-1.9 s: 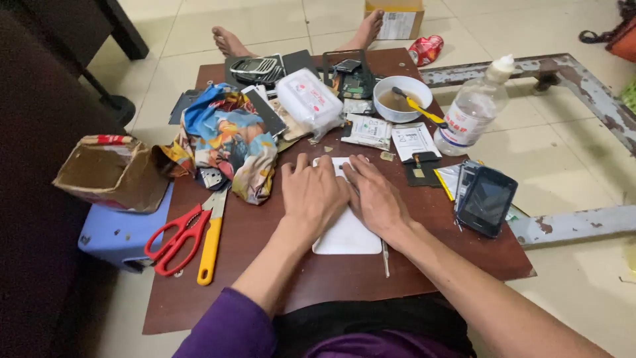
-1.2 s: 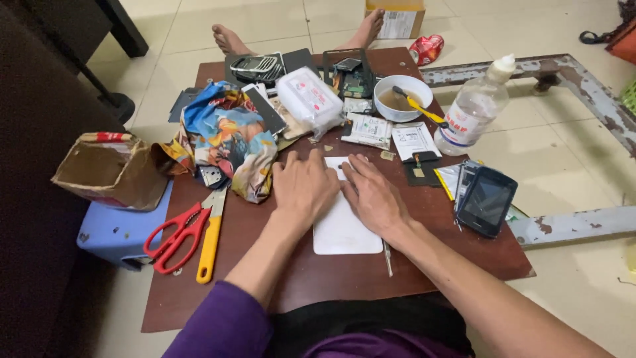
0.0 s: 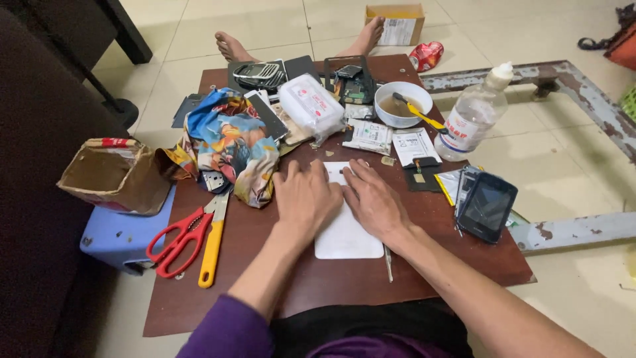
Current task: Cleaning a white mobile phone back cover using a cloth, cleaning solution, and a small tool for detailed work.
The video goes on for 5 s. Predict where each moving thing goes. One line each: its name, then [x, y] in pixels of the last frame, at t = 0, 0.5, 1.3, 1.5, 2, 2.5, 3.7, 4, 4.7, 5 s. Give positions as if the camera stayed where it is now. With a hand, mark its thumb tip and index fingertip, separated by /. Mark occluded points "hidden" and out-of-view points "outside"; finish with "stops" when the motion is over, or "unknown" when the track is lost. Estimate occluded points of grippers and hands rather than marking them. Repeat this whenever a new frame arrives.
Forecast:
white phone back cover: [347, 212] [347, 207] [363, 198] stops
left hand: [328, 188]/[321, 183] [310, 198]/[306, 185] [299, 199]/[301, 192] [305, 201]/[305, 195] [308, 202]/[303, 200] [307, 200]/[308, 201] [311, 203]/[308, 202] [309, 201]/[307, 204] [315, 203]/[313, 205] [321, 208]/[317, 208]
right hand: [343, 188]/[346, 171] [325, 199]/[354, 175] [339, 213]/[338, 180] [331, 204]/[337, 184] [325, 213]/[334, 192] stops

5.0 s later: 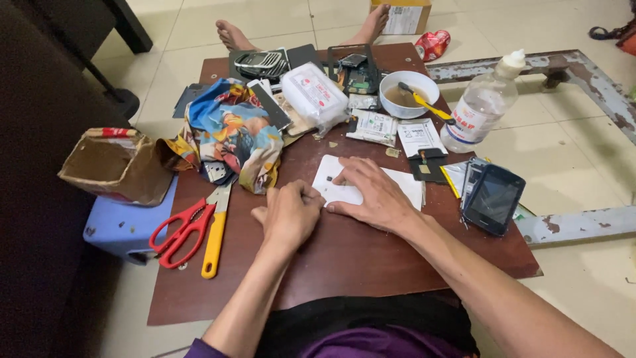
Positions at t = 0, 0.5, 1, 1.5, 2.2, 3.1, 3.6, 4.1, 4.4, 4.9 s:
left hand: [323, 201]/[319, 201] [323, 185]/[321, 186] [323, 200]/[319, 202] [317, 194]/[316, 190] [324, 196]/[329, 193] [321, 194]/[323, 191] [320, 188]/[323, 190] [327, 197]/[330, 199] [327, 193]/[331, 197] [330, 184]/[330, 189]

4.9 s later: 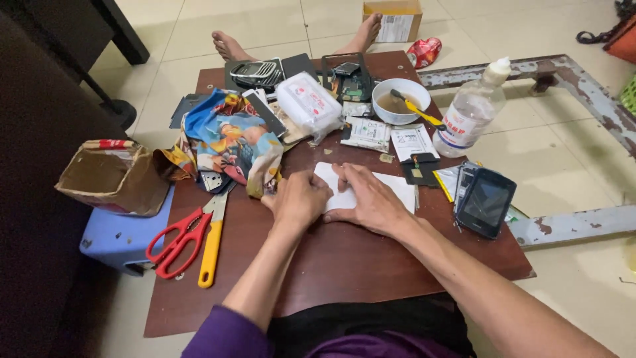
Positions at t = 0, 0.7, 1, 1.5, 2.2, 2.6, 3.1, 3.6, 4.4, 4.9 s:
white phone back cover: [362, 192] [361, 192] [363, 191] [362, 189] [361, 190] [356, 209] stops
left hand: [326, 188]/[326, 192] [327, 182]/[332, 188] [330, 182]/[334, 186] [328, 196]/[331, 200] [328, 193]/[331, 197] [317, 200]/[315, 200] [322, 212]/[324, 211] [324, 205]/[327, 205] [323, 195]/[325, 193] [323, 199]/[326, 203]
right hand: [325, 216]/[340, 192] [332, 217]/[351, 174] [333, 217]/[352, 172] [338, 215]/[353, 171] [336, 217]/[352, 172] [341, 246]/[339, 192] [346, 223]/[340, 185] stops

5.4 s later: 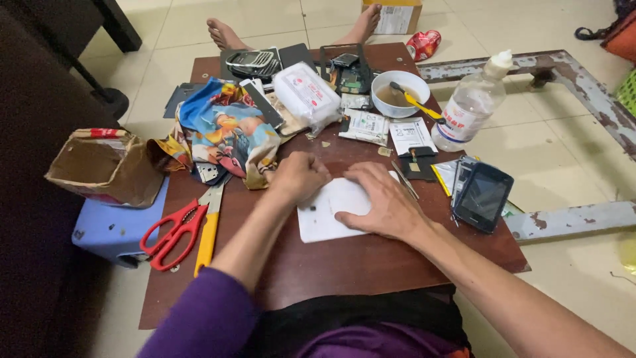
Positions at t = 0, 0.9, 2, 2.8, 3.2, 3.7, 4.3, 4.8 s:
left hand: [328, 177]/[327, 176] [337, 178]/[338, 176] [332, 183]/[333, 181] [316, 188]/[316, 185] [304, 186]/[301, 190] [303, 187]/[307, 193] [325, 177]/[324, 179] [321, 177]/[320, 179]
right hand: [338, 217]/[346, 177] [336, 219]/[351, 185] [335, 218]/[356, 192] [336, 219]/[356, 193] [338, 213]/[359, 186] [331, 238]/[343, 183] [328, 236]/[342, 181] [329, 232]/[343, 181]

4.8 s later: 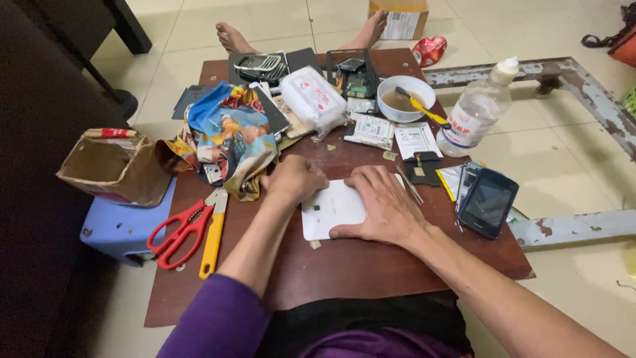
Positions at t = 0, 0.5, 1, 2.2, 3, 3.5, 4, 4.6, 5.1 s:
white phone back cover: [352, 207] [347, 200] [349, 198] [350, 172] [332, 171] [354, 201] [357, 214] [334, 166] [369, 181]
left hand: [326, 180]/[325, 181] [312, 195]/[317, 197] [312, 183]/[316, 190] [309, 167]/[304, 166] [318, 177]/[342, 196] [333, 180]/[335, 183] [335, 196]/[337, 199] [327, 153]/[342, 166] [302, 187]/[301, 177]
right hand: [333, 234]/[348, 184] [326, 222]/[345, 175] [325, 224]/[345, 176] [371, 155]/[370, 150] [352, 175]/[386, 156] [382, 164]/[376, 162] [369, 164]/[372, 160] [305, 210]/[330, 160] [388, 186]/[389, 176]

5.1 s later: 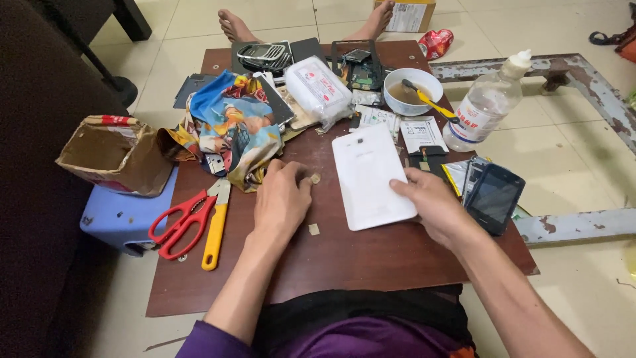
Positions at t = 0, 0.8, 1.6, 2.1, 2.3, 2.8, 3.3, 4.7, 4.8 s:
white phone back cover: [373, 177] [342, 189] stops
small tan scrubbing pad: [314, 179] hidden [327, 170] [351, 202] [343, 172] [354, 192] [337, 164] [348, 181] [328, 167]
left hand: [306, 182]/[304, 172] [319, 184]/[319, 182] [327, 189]/[328, 173] [351, 226]/[354, 208] [340, 190]/[343, 178] [353, 215]/[356, 197] [334, 182]/[338, 166] [349, 202]/[347, 182] [336, 185]/[329, 167]
right hand: [392, 182]/[393, 173] [358, 201]/[364, 178] [363, 196]/[358, 176] [364, 196]/[359, 177] [365, 198]/[356, 179] [367, 196]/[357, 176] [368, 196]/[359, 175] [368, 194]/[364, 165] [368, 195]/[364, 166]

